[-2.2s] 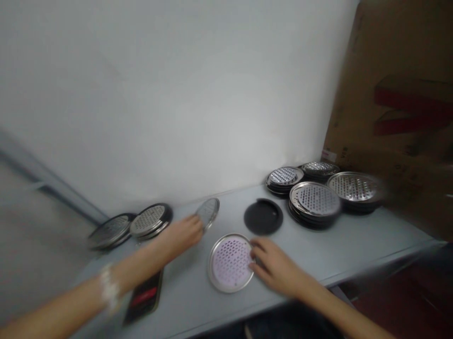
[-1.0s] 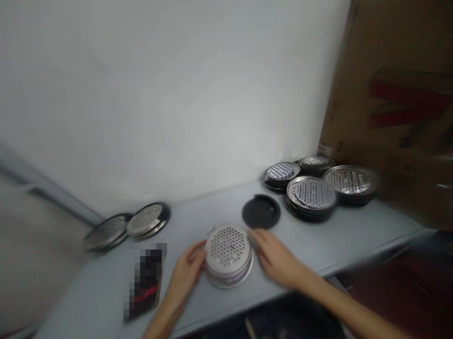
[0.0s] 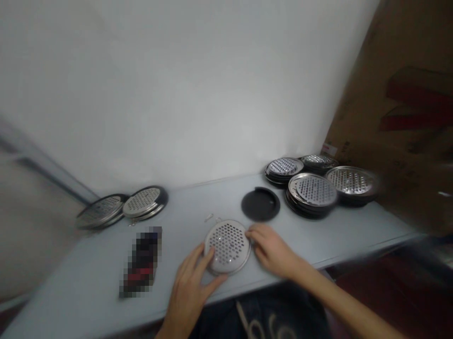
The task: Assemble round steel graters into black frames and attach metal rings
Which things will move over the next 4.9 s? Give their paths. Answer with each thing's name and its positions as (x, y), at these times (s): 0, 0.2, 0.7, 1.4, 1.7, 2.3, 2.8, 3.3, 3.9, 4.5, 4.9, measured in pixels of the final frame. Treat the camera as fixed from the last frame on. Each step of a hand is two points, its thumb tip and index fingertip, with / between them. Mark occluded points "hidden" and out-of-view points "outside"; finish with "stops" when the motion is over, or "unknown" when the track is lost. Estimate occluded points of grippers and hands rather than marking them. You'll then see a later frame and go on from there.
perforated steel grater lid: (227, 246) (227, 246) (227, 246) (236, 249) (240, 248) hidden hidden hidden hidden hidden hidden
round black plastic frame: (260, 204) (260, 204) (262, 222) (256, 247) (255, 247) (249, 224) (243, 226) stops
small metal clip: (209, 218) (209, 218) (209, 218) (209, 218) (209, 218) hidden hidden (228, 205) (230, 201) (230, 204) (233, 201)
small metal ring: hidden hidden (216, 221) (216, 221) (216, 221) (216, 221) (216, 221) hidden hidden hidden (230, 201)
left hand: (220, 273)/(213, 249) (220, 274)/(213, 249) (221, 277)/(213, 249) (223, 273)/(222, 244) (231, 272)/(227, 239) (210, 215)/(210, 215) (208, 215)/(209, 217) (229, 205)/(229, 206) (234, 206)/(228, 196) (216, 223)/(216, 220) (232, 202)/(232, 202)
right hand: (259, 247)/(242, 237) (261, 242)/(245, 235) (273, 243)/(275, 235) (261, 277)/(258, 228) (261, 276)/(256, 236) (239, 201)/(238, 204) (231, 207)/(227, 201) (230, 204)/(226, 205) (230, 202)/(226, 203) (228, 204)/(229, 207) (235, 201)/(234, 204)

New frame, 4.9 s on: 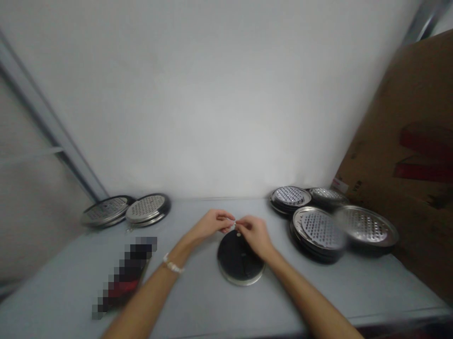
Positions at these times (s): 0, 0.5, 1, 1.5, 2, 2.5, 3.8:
small metal clip: (235, 224) (233, 227) (234, 224) (234, 223) (235, 225) (235, 224) (248, 274)
left hand: (234, 226)/(234, 226) (235, 227)/(233, 231) (237, 224)/(236, 227) (238, 222)/(236, 224) (236, 227)/(231, 219) (233, 220)/(226, 217) (244, 276)/(247, 284)
right hand: (236, 225)/(235, 228) (235, 229)/(231, 229) (238, 229)/(234, 231) (242, 229)/(236, 230) (242, 229)/(238, 233) (244, 231)/(237, 231) (254, 274)/(249, 280)

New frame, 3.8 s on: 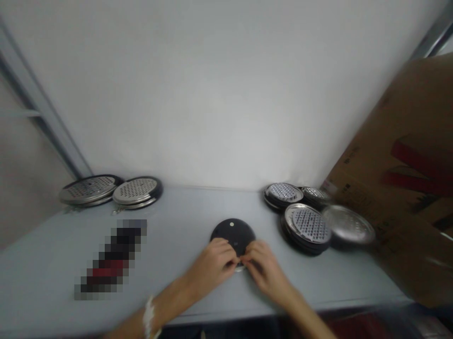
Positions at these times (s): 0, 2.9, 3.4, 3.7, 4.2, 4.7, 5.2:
round black plastic frame: (233, 242) hidden hidden hidden (106, 181) stops
perforated steel grater lid: (307, 223) (308, 220) (310, 219) (308, 221) (229, 230) (201, 218) (195, 216)
round steel tray: hidden hidden hidden hidden hidden (219, 243) (228, 255)
round black plastic frame: hidden hidden hidden hidden (233, 256) (230, 243) (244, 251)
thin perforated metal disc: hidden (311, 220) (313, 220) (312, 223) (233, 230) (204, 217) (197, 216)
right hand: (245, 261)/(240, 267) (301, 243)/(310, 234) (309, 245)/(313, 240) (310, 250)/(315, 245) (241, 264)/(241, 252) (230, 273)/(229, 255) (245, 281)/(249, 261)

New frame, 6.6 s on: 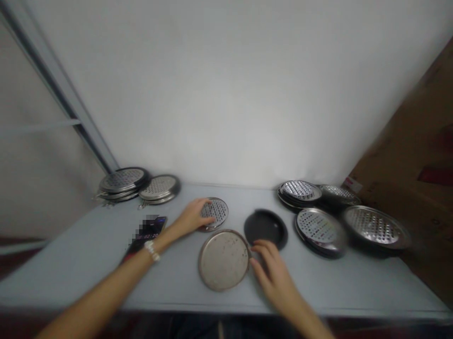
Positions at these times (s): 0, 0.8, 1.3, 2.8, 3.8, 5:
perforated steel grater lid: (212, 213) (212, 213) (212, 213) (212, 201) (221, 253) (222, 258)
thin perforated metal disc: (215, 212) (215, 208) (224, 220) (223, 257) hidden hidden
left hand: (214, 217)/(212, 204) (216, 217)/(213, 210) (221, 233)/(221, 223) (200, 211)/(197, 213) (202, 259)/(202, 237) (212, 289)/(215, 252)
right hand: (254, 261)/(249, 251) (254, 260)/(249, 256) (255, 259)/(250, 257) (242, 285)/(236, 275) (244, 285)/(242, 246) (261, 259)/(257, 247)

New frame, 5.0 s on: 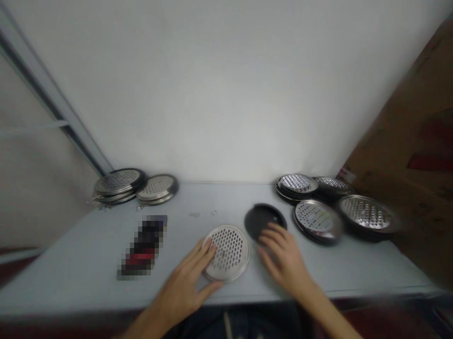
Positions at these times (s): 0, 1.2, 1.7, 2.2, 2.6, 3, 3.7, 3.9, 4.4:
perforated steel grater lid: (226, 251) (240, 251) hidden hidden hidden hidden hidden hidden hidden
round black plastic frame: (265, 224) (255, 251) (256, 235) (244, 221) stops
small metal clip: (195, 215) (195, 215) (195, 215) (208, 206) (216, 200) (238, 203) stops
small metal ring: (213, 213) (213, 213) (213, 213) (213, 213) hidden hidden hidden hidden (237, 206)
left hand: (217, 282)/(218, 247) (228, 284)/(233, 247) (233, 227)/(244, 226) (197, 214)/(196, 215) (221, 203)/(223, 201) (240, 204)/(238, 203) (218, 205)/(217, 202) (223, 208)/(221, 205) (240, 205)/(238, 212)
right hand: (263, 250)/(259, 239) (255, 283)/(257, 234) (257, 223)/(259, 216) (230, 203)/(237, 205) (233, 208)/(233, 201) (242, 208)/(236, 206) (241, 209)/(238, 211) (241, 209)/(238, 213) (241, 209)/(237, 209)

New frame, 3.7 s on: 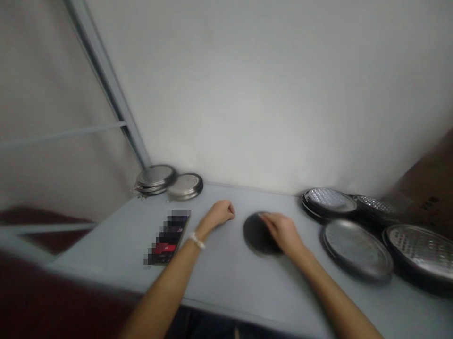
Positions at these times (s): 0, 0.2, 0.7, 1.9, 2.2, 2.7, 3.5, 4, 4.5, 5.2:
round black plastic frame: (263, 233) (263, 233) (263, 233) (263, 233) (263, 233) (263, 233) (263, 233) (266, 231) (266, 231) (228, 195)
small metal clip: (260, 216) (260, 216) (261, 214) (264, 213) (264, 213) (265, 212) (275, 239) (267, 248) (270, 249) hidden
left hand: (239, 210)/(237, 206) (244, 214)/(242, 211) (263, 214)/(260, 220) (265, 216)/(263, 216) (267, 217)/(263, 217) (265, 214)/(263, 215) (272, 239)/(277, 243) (260, 246)/(263, 254) (267, 248)/(269, 256) (210, 195)/(204, 186)
right hand: (263, 218)/(259, 219) (263, 218)/(259, 221) (264, 218)/(259, 217) (265, 217)/(261, 221) (267, 219)/(262, 220) (268, 219)/(262, 221) (274, 243)/(271, 235) (273, 250)/(268, 257) (278, 251)/(273, 258) (289, 284)/(277, 269)

